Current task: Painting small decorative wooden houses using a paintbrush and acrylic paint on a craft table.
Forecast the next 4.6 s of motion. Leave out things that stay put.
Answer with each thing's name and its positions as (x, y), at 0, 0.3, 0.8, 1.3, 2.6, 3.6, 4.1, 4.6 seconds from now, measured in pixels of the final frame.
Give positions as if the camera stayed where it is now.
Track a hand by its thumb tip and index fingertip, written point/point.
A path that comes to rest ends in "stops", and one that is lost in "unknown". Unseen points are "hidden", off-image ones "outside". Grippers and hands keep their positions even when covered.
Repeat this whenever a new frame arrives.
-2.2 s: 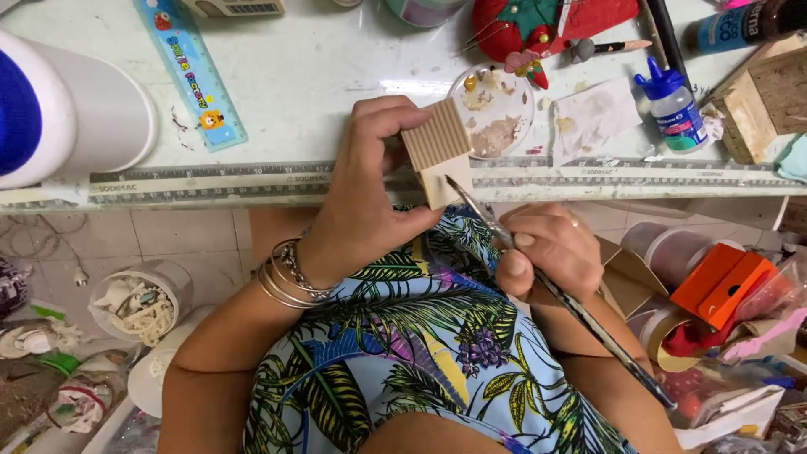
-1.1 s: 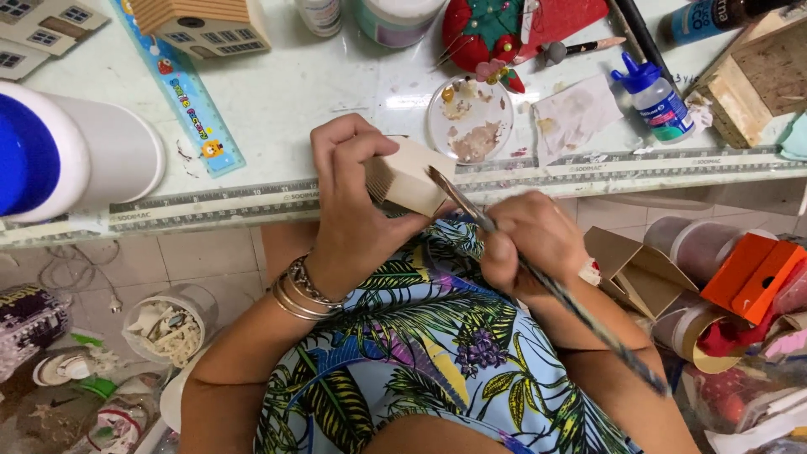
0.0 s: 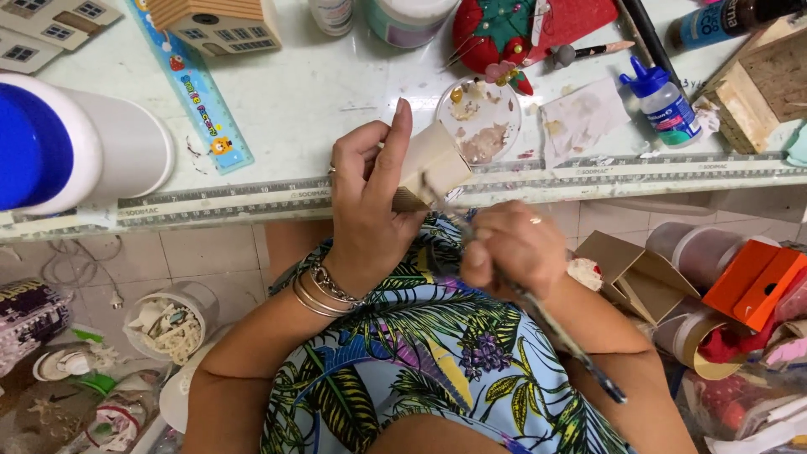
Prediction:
small cream model house with corrugated roof: (430, 166) (431, 165) (433, 167) (443, 188) (444, 185) (445, 173) stops
long dark paintbrush: (523, 293) (560, 272) (584, 269) (601, 190) (561, 175) (556, 269) (570, 273) (563, 279)
left hand: (433, 177)/(401, 116) (410, 185)/(402, 116) (417, 186)/(403, 116) (451, 211)/(427, 129) (438, 198)/(432, 122) (430, 199)/(424, 117) (437, 200)/(423, 118) (418, 194)/(422, 115)
right hand: (485, 238)/(482, 256) (516, 228)/(510, 236) (546, 218)/(548, 241) (561, 156)/(563, 150) (527, 142)/(527, 137) (504, 238)/(503, 219) (518, 233)/(519, 223) (518, 241)/(510, 245)

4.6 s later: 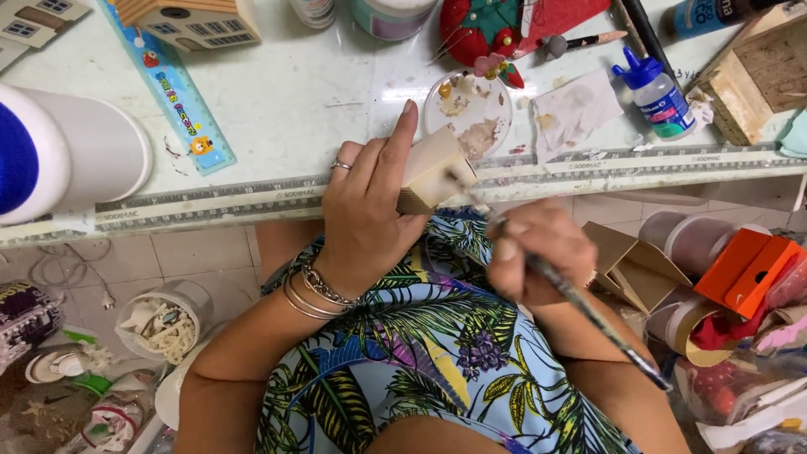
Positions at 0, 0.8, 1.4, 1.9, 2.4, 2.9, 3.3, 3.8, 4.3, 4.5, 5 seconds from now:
small cream model house with corrugated roof: (436, 170) (434, 170) (407, 157) (412, 157) (414, 150) (390, 140) (395, 142) (401, 143) (424, 155) stops
long dark paintbrush: (555, 279) (553, 276) hidden hidden (648, 179) (572, 161) (574, 157) (568, 156) (578, 266) (570, 249) (566, 259)
left hand: (407, 192)/(409, 111) (423, 186)/(407, 112) (415, 209)/(381, 114) (430, 207)/(389, 120) (431, 204)/(386, 119) (412, 197)/(373, 114) (416, 198)/(374, 116) (419, 202)/(377, 115) (431, 206)/(409, 119) stops

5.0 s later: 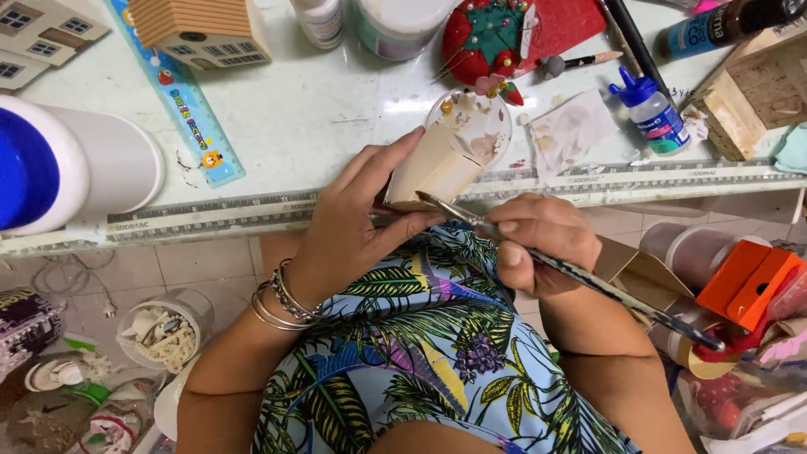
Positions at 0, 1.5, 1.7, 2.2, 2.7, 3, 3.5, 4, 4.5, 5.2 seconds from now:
small cream model house with corrugated roof: (432, 169) (440, 177) (440, 178) (442, 178) (438, 176) (439, 172) (441, 175) (397, 152) (401, 155) (400, 158)
long dark paintbrush: (567, 269) (553, 278) (559, 268) (578, 270) (591, 260) (551, 293) (572, 283) (537, 199) (542, 209) (560, 256)
left hand: (434, 215)/(420, 134) (402, 199)/(419, 170) (420, 200)/(422, 169) (414, 201)/(423, 170) (423, 195)/(425, 169) (419, 185)/(421, 173) (424, 189)/(425, 176) (401, 185)/(364, 151) (393, 186)/(366, 156) (391, 188)/(381, 165)
right hand: (508, 248)/(505, 231) (484, 253)/(476, 253) (498, 243)/(492, 231) (520, 232)/(508, 246) (543, 224)/(537, 213) (504, 251)/(495, 256) (524, 239)/(520, 265) (502, 165)/(504, 157) (504, 173)/(507, 163) (508, 221)/(509, 205)

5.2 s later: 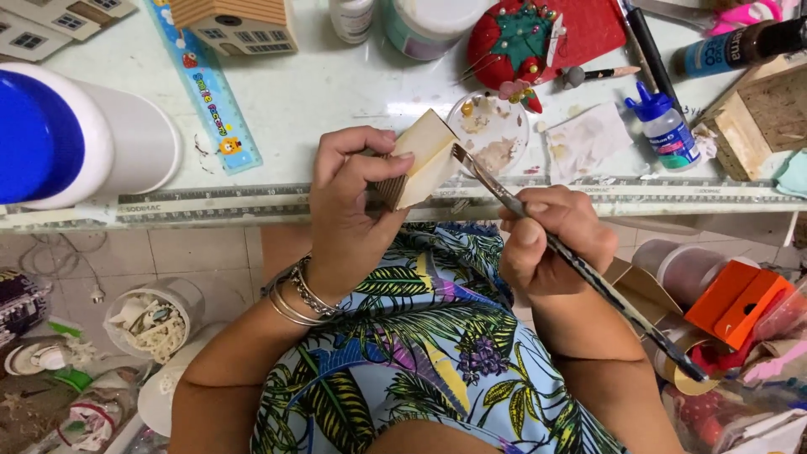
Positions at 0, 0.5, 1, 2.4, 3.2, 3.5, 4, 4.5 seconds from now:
small cream model house with corrugated roof: (421, 158) (424, 159) (430, 160) (435, 162) (435, 163) (437, 167) (443, 169) (445, 170)
long dark paintbrush: (576, 262) (578, 262) (553, 278) (554, 282) (544, 285) (585, 302) (575, 306) (582, 297)
left hand: (409, 187)/(404, 162) (415, 186)/(408, 163) (417, 186)/(410, 162) (423, 191)/(415, 160) (399, 198)/(414, 163) (419, 192)/(416, 168) (437, 187)/(428, 177) (423, 183)/(431, 186)
right hand: (527, 225)/(526, 210) (531, 221)/(524, 212) (509, 242)/(508, 233) (509, 256)/(507, 244) (486, 261)/(478, 250) (528, 267)/(522, 261) (509, 264)/(505, 263) (509, 255)/(499, 263)

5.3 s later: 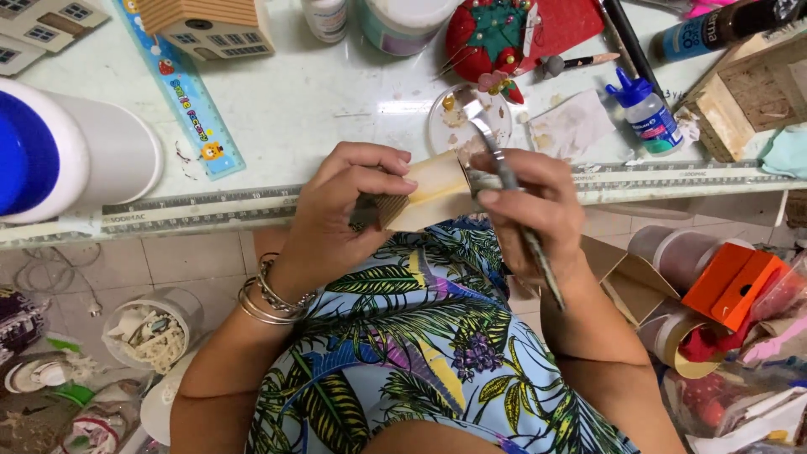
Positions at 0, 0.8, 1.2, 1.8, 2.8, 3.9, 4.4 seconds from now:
small cream model house with corrugated roof: (425, 192) (400, 186) (390, 185) (390, 181) stops
long dark paintbrush: (513, 195) (470, 225) (583, 200) (547, 181) (524, 250) (521, 246) (519, 268)
left hand: (402, 212)/(410, 186) (416, 220)/(392, 139) (406, 227)/(398, 135) (406, 223)/(398, 127) (394, 217)/(408, 140) (391, 218)/(406, 142) (388, 214)/(406, 141)
right hand: (487, 199)/(490, 195) (438, 244)/(457, 234) (545, 176)/(553, 175) (510, 158)/(517, 150) (479, 220)/(482, 211) (459, 218)/(453, 223) (448, 246)/(450, 245)

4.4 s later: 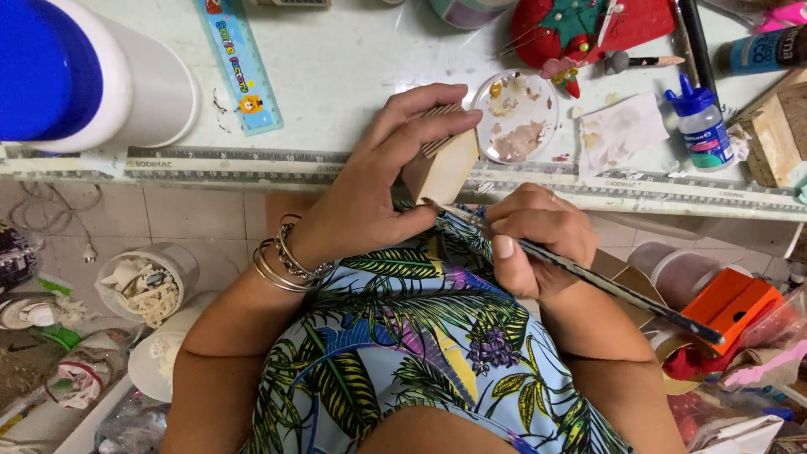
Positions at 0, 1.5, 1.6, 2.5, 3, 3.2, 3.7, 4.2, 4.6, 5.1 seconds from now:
long dark paintbrush: (570, 267) (619, 209) (636, 237) (579, 253) (577, 276) (569, 289) (565, 285) (580, 277) (569, 273) (586, 273)
left hand: (434, 196)/(475, 119) (442, 195)/(467, 108) (440, 195)/(468, 110) (428, 199)/(467, 111) (434, 191)/(448, 92) (446, 185)/(429, 89) (443, 186)/(437, 87) (432, 205)/(475, 110) stops
right hand: (498, 236)/(494, 236) (578, 171)/(579, 167) (590, 204)/(575, 209) (504, 228)/(506, 222) (517, 248)/(518, 242) (514, 253)/(516, 251) (506, 251)/(503, 249) (500, 246)/(495, 250) (492, 239)/(492, 238) (516, 246)/(512, 240)

